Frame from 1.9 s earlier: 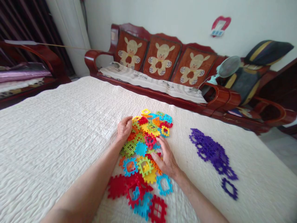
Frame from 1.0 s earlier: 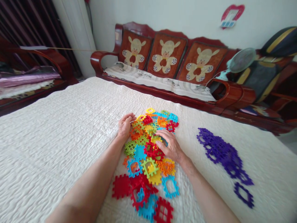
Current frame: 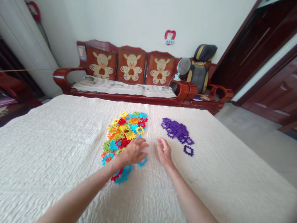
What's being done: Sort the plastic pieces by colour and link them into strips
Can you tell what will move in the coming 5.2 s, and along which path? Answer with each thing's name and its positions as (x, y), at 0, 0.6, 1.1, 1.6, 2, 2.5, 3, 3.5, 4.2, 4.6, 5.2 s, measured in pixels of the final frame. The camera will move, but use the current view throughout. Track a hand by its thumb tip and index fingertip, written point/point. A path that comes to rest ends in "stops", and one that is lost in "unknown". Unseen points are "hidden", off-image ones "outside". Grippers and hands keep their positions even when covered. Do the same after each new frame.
pile of multicoloured plastic pieces: (123, 139) (122, 141) (121, 138) (121, 138) (121, 138) (119, 140) (118, 140) (114, 141) stops
left hand: (144, 151)/(147, 145) (140, 152)/(144, 150) (141, 150)/(144, 149) (141, 150)/(144, 149) (141, 150)/(144, 149) (137, 145)/(142, 144) (141, 159)/(143, 154) (140, 161)/(142, 154) (141, 161)/(143, 155) (139, 163)/(142, 156) (135, 159)/(139, 156)
right hand: (157, 142)/(156, 138) (158, 144)/(155, 141) (159, 146)/(156, 142) (165, 136)/(163, 132) (161, 124)/(162, 119) (168, 131)/(167, 125) (178, 141)/(177, 134) (182, 143)/(181, 133) (188, 142)/(186, 132) (187, 142)/(187, 132) (184, 142)/(182, 137)

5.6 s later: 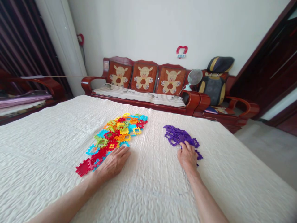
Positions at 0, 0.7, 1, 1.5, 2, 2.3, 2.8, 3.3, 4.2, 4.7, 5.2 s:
pile of purple plastic pieces: (180, 138) (180, 138) (180, 138) (180, 138) (180, 138) (178, 136) (180, 139) (180, 144) (183, 141) stops
left hand: (125, 157)/(131, 155) (124, 158)/(131, 154) (123, 156)/(129, 151) (124, 150)/(127, 149) (152, 137)/(155, 138) (154, 133)/(158, 133) stops
right hand: (182, 148)/(181, 143) (182, 148)/(181, 143) (181, 148)/(180, 144) (181, 148)/(179, 144) (180, 149)/(177, 145) (179, 140)/(178, 136) (170, 134)/(169, 131) (179, 131)/(178, 131) (167, 129)/(164, 126) stops

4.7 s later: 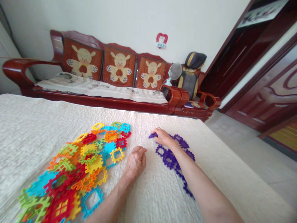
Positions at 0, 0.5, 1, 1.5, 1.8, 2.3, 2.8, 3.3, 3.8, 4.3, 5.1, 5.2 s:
pile of purple plastic pieces: (174, 155) (174, 155) (174, 155) (174, 155) (174, 155) (181, 156) (183, 159) (183, 159) (179, 157) (181, 159) (192, 161) (192, 161)
purple triangular piece: (153, 136) (153, 134) (174, 129) stops
solid purple square piece: hidden hidden hidden hidden hidden (158, 155) (156, 155) (157, 154) (154, 153) (151, 150) stops
left hand: (142, 154)/(148, 152) (142, 153)/(147, 152) (143, 153)/(148, 152) (143, 153)/(148, 152) (143, 153)/(148, 152) (144, 153)/(148, 152) (144, 153)/(147, 150) (151, 153)/(154, 147) (153, 157)/(155, 151) (148, 152)/(150, 148) (154, 157)/(156, 150) (153, 156)/(154, 148)
right hand: (157, 137)/(152, 134) (157, 138)/(153, 133) (174, 132)/(173, 128) (176, 133)/(173, 128) (176, 143)/(174, 138) (155, 164)/(153, 152) (155, 162)/(154, 151) (160, 159)/(158, 147) (185, 154)/(181, 148) (193, 156)/(189, 149) (188, 151)/(185, 146) (183, 152)/(180, 147)

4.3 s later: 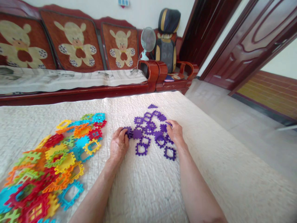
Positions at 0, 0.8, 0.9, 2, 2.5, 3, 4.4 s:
purple square frame piece: (156, 114) (156, 114) (156, 114) (156, 114) (156, 114) (156, 114) (149, 112)
left hand: (126, 135)/(128, 130) (132, 137)/(133, 130) (130, 136)/(131, 129) (135, 140)/(128, 124) (130, 136)/(134, 133) (129, 135)/(132, 131) (127, 131)/(126, 127)
right hand: (169, 125)/(165, 121) (162, 123)/(160, 120) (157, 125)/(154, 122) (136, 141)/(129, 135) (139, 136)/(134, 132) (138, 134)/(136, 130) (150, 115)/(144, 109)

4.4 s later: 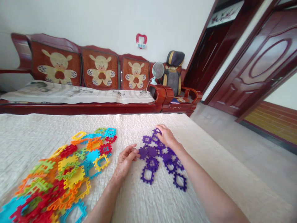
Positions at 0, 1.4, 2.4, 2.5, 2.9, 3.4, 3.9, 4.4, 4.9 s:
purple square frame piece: (157, 132) (164, 134) (169, 132) (168, 133) (162, 139) (158, 135) (161, 127) stops
right hand: (159, 135)/(154, 129) (166, 135)/(165, 129) (171, 132)/(168, 130) (170, 132)/(168, 130) (166, 137)/(165, 137) (156, 138)/(156, 131) (163, 130)/(161, 123) (164, 131)/(160, 124) (153, 143)/(152, 135)

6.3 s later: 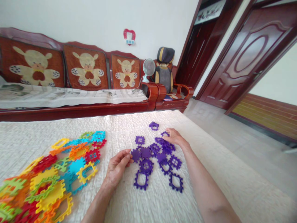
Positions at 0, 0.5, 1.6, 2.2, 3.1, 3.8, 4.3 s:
purple square frame piece: (165, 135) (157, 128) (152, 126) (150, 125) (154, 126) stops
right hand: (164, 137)/(164, 132) (160, 133)/(155, 124) (152, 130)/(158, 121) (149, 126)/(152, 121) (153, 130)/(159, 127) (152, 129)/(158, 125) (155, 130)/(160, 125)

